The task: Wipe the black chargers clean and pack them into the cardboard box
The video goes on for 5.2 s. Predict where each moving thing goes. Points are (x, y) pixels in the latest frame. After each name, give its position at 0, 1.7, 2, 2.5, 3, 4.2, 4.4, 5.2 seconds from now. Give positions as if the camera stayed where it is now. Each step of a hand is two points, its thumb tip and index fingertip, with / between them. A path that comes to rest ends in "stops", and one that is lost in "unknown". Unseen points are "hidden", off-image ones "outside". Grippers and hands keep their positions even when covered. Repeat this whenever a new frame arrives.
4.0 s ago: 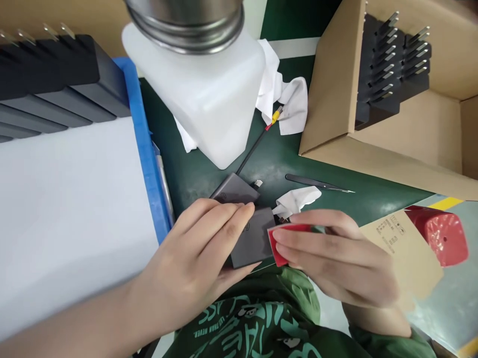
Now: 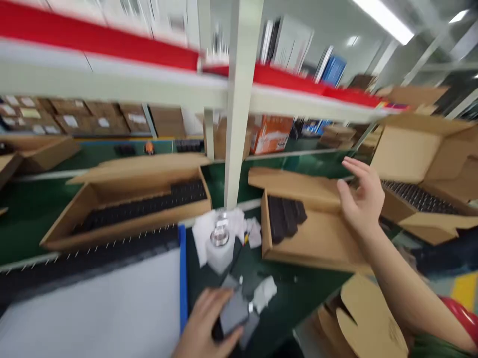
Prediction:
black charger: hidden (230, 313) (228, 325) (227, 326) (224, 326) (222, 344) (223, 345) (220, 350)
white wiping cloth: (264, 293) (282, 302) (276, 313) (273, 319) (242, 331) (260, 292) (277, 301) (266, 332)
right hand: (338, 182)/(341, 165) (294, 307)/(287, 295) (283, 312)/(286, 300) (278, 318)/(281, 310) (237, 328)/(244, 326) (265, 284)/(261, 285) (279, 288)/(274, 289) (265, 317)/(262, 313)

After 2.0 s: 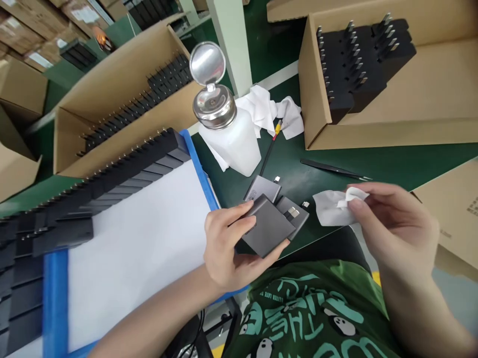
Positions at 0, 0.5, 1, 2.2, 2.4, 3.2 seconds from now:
black charger: (265, 226) (264, 225) (259, 225) (258, 248) (260, 250) (256, 255)
white wiping cloth: (336, 206) (337, 217) (287, 233) (316, 188) (360, 199) (334, 241)
left hand: (281, 235)/(257, 219) (278, 230)/(250, 224) (271, 232)/(249, 237) (282, 254)/(243, 274) (281, 255)/(242, 275) (275, 255)/(237, 276)
right hand: (346, 203)/(354, 190) (342, 213)/(351, 205) (279, 229)/(289, 226) (331, 176)/(316, 178) (368, 179)/(345, 180) (330, 223)/(320, 213)

